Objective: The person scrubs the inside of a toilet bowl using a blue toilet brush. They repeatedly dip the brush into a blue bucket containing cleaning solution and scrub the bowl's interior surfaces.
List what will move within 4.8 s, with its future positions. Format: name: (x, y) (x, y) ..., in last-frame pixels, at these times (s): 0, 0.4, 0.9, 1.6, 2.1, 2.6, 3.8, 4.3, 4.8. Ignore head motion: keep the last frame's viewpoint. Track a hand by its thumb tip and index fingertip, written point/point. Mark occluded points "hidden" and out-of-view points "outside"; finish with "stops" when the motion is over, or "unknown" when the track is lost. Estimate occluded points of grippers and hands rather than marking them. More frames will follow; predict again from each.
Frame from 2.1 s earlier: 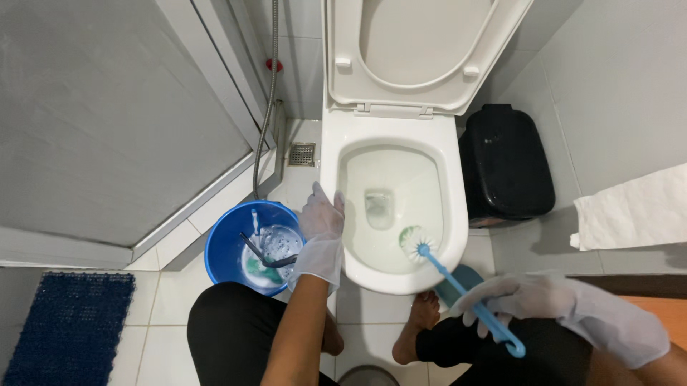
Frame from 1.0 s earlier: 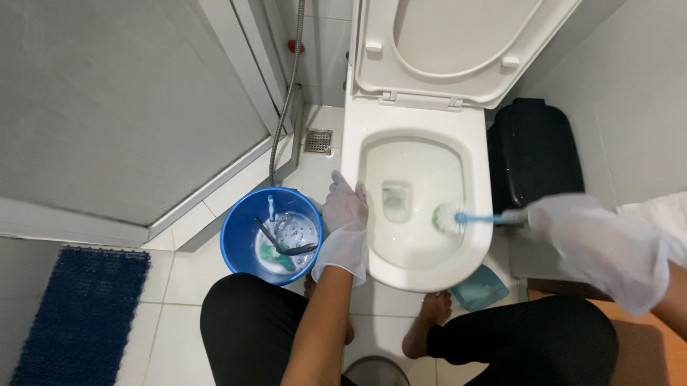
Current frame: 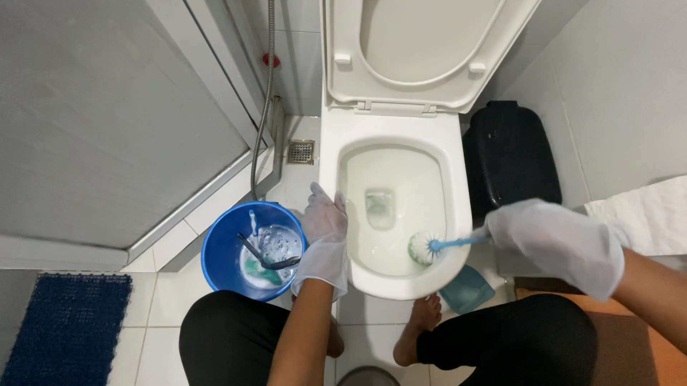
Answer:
blue toilet brush with white bristles: (464, 241) (458, 170) (461, 228) (464, 223) (461, 204) (463, 183) (356, 135) (408, 132) (448, 155)
left hand: (337, 195)/(311, 185) (339, 194)/(312, 185) (339, 191)/(313, 184) (340, 193)/(313, 185) (401, 213)/(404, 193) (475, 187)/(467, 175) (361, 118)/(357, 118) (418, 121)/(412, 118) (462, 156)/(458, 154)
right hand: (493, 244)/(504, 242) (494, 196)/(497, 185) (491, 235)/(503, 241) (499, 236)/(501, 229) (497, 227)/(486, 222) (515, 165)/(514, 133) (482, 176)/(481, 169) stops

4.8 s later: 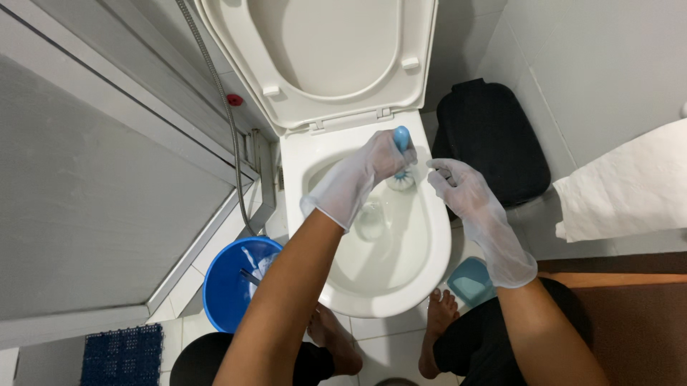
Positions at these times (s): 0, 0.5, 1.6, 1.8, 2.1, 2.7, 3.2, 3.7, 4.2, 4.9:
blue toilet brush with white bristles: (401, 159) (313, 166) (249, 266) (258, 270) (262, 273) (244, 277) (241, 229) (325, 287) (344, 263) (333, 274)
left hand: (414, 156)/(413, 154) (324, 163)/(319, 158) (249, 259)/(252, 261) (262, 261)/(257, 262) (271, 271)/(267, 268) (247, 262)/(251, 267) (245, 235)/(249, 214) (339, 292)/(340, 283) (343, 270)/(345, 267) (345, 277)/(341, 276)
right hand: (433, 173)/(433, 163) (433, 174)/(434, 165) (414, 205)/(421, 190) (418, 208)/(424, 191) (417, 209)/(424, 191) (413, 213)/(417, 193) (416, 218)/(422, 196) (422, 218)/(428, 195) (423, 215)/(428, 196) (423, 212)/(428, 194)

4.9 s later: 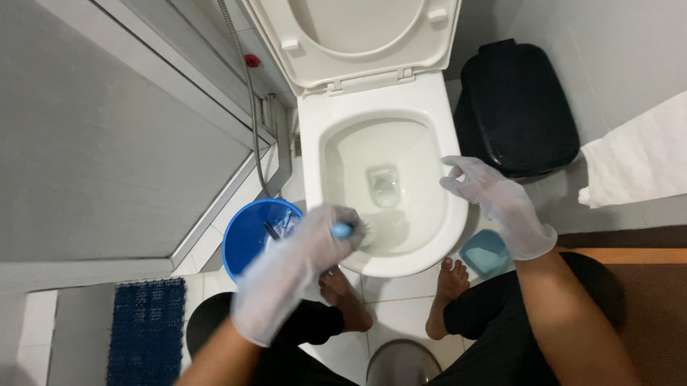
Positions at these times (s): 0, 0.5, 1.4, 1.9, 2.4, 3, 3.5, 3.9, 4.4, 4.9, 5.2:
blue toilet brush with white bristles: (349, 231) (348, 218) (347, 213) (359, 216) (365, 232) (372, 238) (382, 221) (392, 229) (410, 242) (380, 218) (428, 239)
left hand: (361, 234)/(357, 233) (356, 219)/(355, 219) (357, 209)/(356, 208) (369, 217)/(368, 218) (369, 231)/(371, 234) (384, 236)/(382, 236) (393, 219)/(389, 220) (416, 229)/(411, 219) (325, 183)/(321, 161) (324, 194)/(314, 160) (325, 194)/(313, 160)
right hand: (443, 176)/(449, 159) (442, 179)/(447, 160) (440, 181)/(443, 162) (441, 180)/(444, 162) (442, 182)/(446, 160) (437, 181)/(442, 162) (442, 195)/(439, 170) (367, 250)/(365, 215) (430, 220)/(427, 243) (391, 211)/(392, 233) (431, 225)/(436, 248)

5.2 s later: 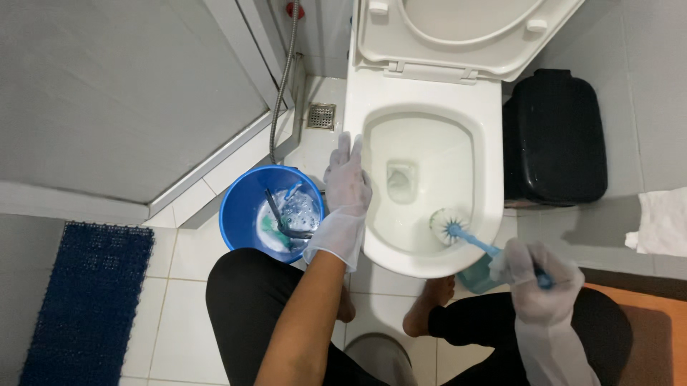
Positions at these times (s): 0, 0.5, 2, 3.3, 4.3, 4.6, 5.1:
blue toilet brush with white bristles: (486, 248) (501, 197) (468, 182) (469, 222) (460, 218) (489, 176) (493, 147)
right hand: (494, 234)/(492, 258) (536, 161)/(527, 194) (514, 145)/(501, 163) (504, 239)/(504, 224) (500, 232)/(489, 225) (519, 202)/(510, 189) (528, 156)/(519, 164)

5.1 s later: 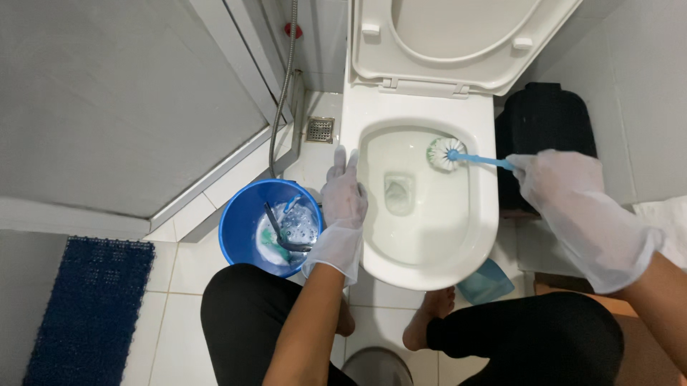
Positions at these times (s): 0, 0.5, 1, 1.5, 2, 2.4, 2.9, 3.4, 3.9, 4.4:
blue toilet brush with white bristles: (484, 161) (450, 168) (441, 176) (441, 153) (431, 146) (425, 158) (414, 157) (416, 160) (413, 161) (404, 177)
right hand: (518, 170)/(510, 177) (486, 173)/(502, 180) (478, 176)/(476, 179) (471, 165)/(469, 161) (465, 159)/(466, 161) (458, 163)/(456, 162) (445, 174)/(448, 175) (444, 170)/(446, 172) (445, 177)/(441, 172) (436, 195)/(442, 203)

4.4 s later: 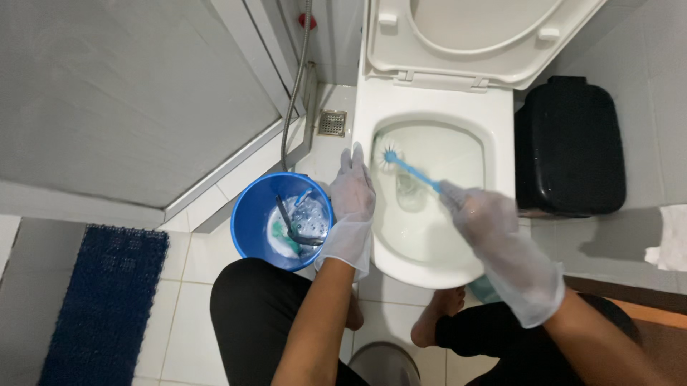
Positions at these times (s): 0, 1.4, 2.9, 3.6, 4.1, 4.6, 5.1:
blue toilet brush with white bristles: (416, 174) (411, 202) (372, 160) (380, 171) (373, 154) (394, 180) (391, 184)
left hand: (362, 171)/(356, 145) (362, 169)/(358, 146) (373, 160)/(371, 152) (383, 171)/(379, 163) (378, 145)/(376, 143) (392, 182)/(393, 173) (391, 187)/(392, 179)
right hand: (449, 193)/(456, 201) (430, 235)/(432, 257) (505, 199)/(511, 188) (490, 194)/(504, 181) (489, 194)/(505, 181) (489, 197)/(504, 183) (486, 218)/(492, 194)

